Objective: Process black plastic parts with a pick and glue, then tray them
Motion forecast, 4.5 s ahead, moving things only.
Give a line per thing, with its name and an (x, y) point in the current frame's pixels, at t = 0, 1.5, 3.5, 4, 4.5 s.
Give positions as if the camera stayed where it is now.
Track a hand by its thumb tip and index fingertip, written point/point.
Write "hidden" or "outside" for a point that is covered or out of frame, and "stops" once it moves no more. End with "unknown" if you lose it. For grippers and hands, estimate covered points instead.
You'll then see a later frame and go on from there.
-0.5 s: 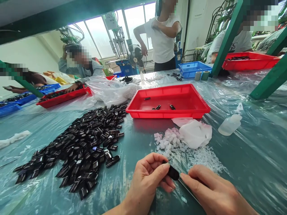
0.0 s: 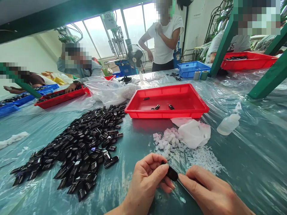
thin metal pick: (185, 188) (180, 182) stops
right hand: (190, 189)/(178, 180) (189, 185)/(182, 188) (188, 187)/(182, 194) (187, 187)/(181, 191) (187, 188)/(180, 192)

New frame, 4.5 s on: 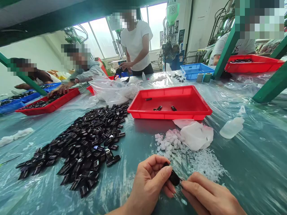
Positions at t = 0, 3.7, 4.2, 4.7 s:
glossy black plastic part: (174, 177) (173, 176) (166, 172) (169, 178)
thin metal pick: (182, 185) hidden hidden (182, 178)
left hand: (173, 163)/(170, 164) (172, 164)/(169, 166) (168, 160)/(168, 160) (174, 166)/(168, 166)

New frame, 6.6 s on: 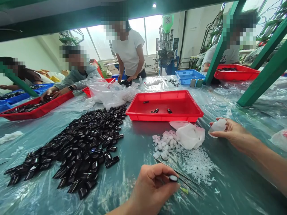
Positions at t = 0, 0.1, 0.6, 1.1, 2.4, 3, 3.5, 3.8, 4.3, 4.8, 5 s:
glossy black plastic part: (172, 178) (173, 178) (181, 187) (184, 192) (186, 194) (184, 190) (184, 190) (184, 192) (186, 195) (184, 190) (183, 190)
translucent white glue bottle: (218, 127) (218, 126) (195, 162) (193, 169) (195, 170) (197, 169) (196, 168) (198, 169) (195, 171) (197, 168) (197, 168)
left hand: (181, 184)/(179, 181) (182, 184)/(179, 181) (192, 199)/(183, 192) (192, 206)/(179, 202) (195, 208)/(187, 205) (194, 205)/(191, 198) (192, 204)/(187, 198) (193, 206)/(188, 200) (194, 210)/(175, 204) (191, 203)/(183, 201) (192, 203)/(187, 199)
right hand: (210, 126)/(212, 120) (210, 126)/(210, 124) (205, 152)/(188, 147) (201, 162)/(184, 159) (210, 172)/(186, 161) (204, 163)/(187, 161) (207, 165)/(187, 162) (204, 163)/(187, 162) (207, 170)/(185, 163) (207, 167)/(186, 162) (201, 162)/(186, 162)

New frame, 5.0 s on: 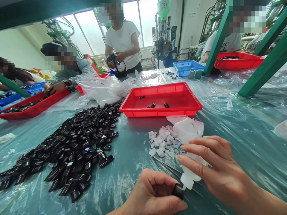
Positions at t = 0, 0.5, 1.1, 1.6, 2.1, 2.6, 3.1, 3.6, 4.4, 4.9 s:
glossy black plastic part: (178, 192) (176, 190) (168, 176) (164, 166) (169, 177) (170, 178) (171, 179) (172, 179) (172, 180) (169, 179)
translucent white glue bottle: (193, 167) (195, 154) (213, 123) stops
small white plastic insert: hidden hidden hidden hidden hidden hidden (174, 154) (174, 150) (174, 159) (171, 176)
left hand: (187, 206)/(182, 201) (185, 204)/(182, 194) (168, 164)/(171, 175) (171, 169)/(170, 172) (176, 182)/(176, 179) (178, 184)/(179, 181) (179, 185)/(182, 183) (178, 185)/(180, 183) (179, 186)/(180, 186) (180, 185)/(180, 189)
right hand: (197, 161)/(181, 162) (198, 149)/(187, 139) (202, 121)/(207, 117) (186, 151)/(180, 153) (178, 147)/(177, 151) (178, 148)/(176, 153) (179, 152)/(176, 157) (179, 150)/(174, 153) (180, 161)/(175, 164) (178, 177)/(172, 183)

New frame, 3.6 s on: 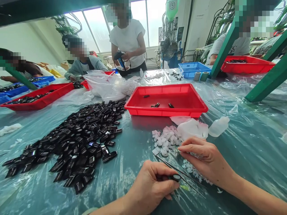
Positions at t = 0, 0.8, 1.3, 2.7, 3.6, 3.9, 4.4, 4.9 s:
glossy black plastic part: (175, 178) (175, 179) (173, 178) (174, 174) (180, 182) (181, 185) (179, 192) (181, 195)
small white plastic insert: (178, 150) (179, 159) (176, 175) (174, 170) (180, 178) (181, 181) (178, 176) (180, 177)
left hand: (182, 185)/(184, 183) (183, 186)/(183, 185) (185, 184)/(184, 189) (181, 177)/(180, 182) (186, 189)/(186, 190) (186, 192)/(188, 197) (183, 179)/(181, 195) (184, 178)/(183, 196)
right hand: (183, 150)/(178, 153) (185, 161)/(180, 163) (183, 177)/(177, 181) (186, 176)/(178, 176) (188, 175)/(187, 183) (186, 177)/(181, 184) (182, 173)/(182, 183) (182, 171)/(181, 180)

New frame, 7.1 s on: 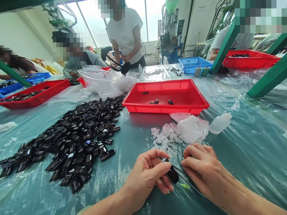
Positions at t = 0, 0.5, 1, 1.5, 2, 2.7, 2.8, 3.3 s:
glossy black plastic part: (171, 172) (171, 168) (171, 165) (171, 167) (171, 174) (172, 177) stops
second small white plastic insert: hidden (181, 173) (181, 170) (182, 174) (181, 181) (181, 189) stops
left hand: (172, 162)/(169, 159) (170, 159)/(167, 156) (169, 158)/(164, 155) (170, 160)/(165, 158) (171, 165)/(170, 160) stops
right hand: (186, 163)/(185, 174) (183, 174)/(184, 181) (181, 171)/(181, 171) (181, 180)/(183, 175) (180, 185)/(185, 183) (180, 193)/(188, 192) (182, 196)/(189, 193) (180, 196)/(188, 191)

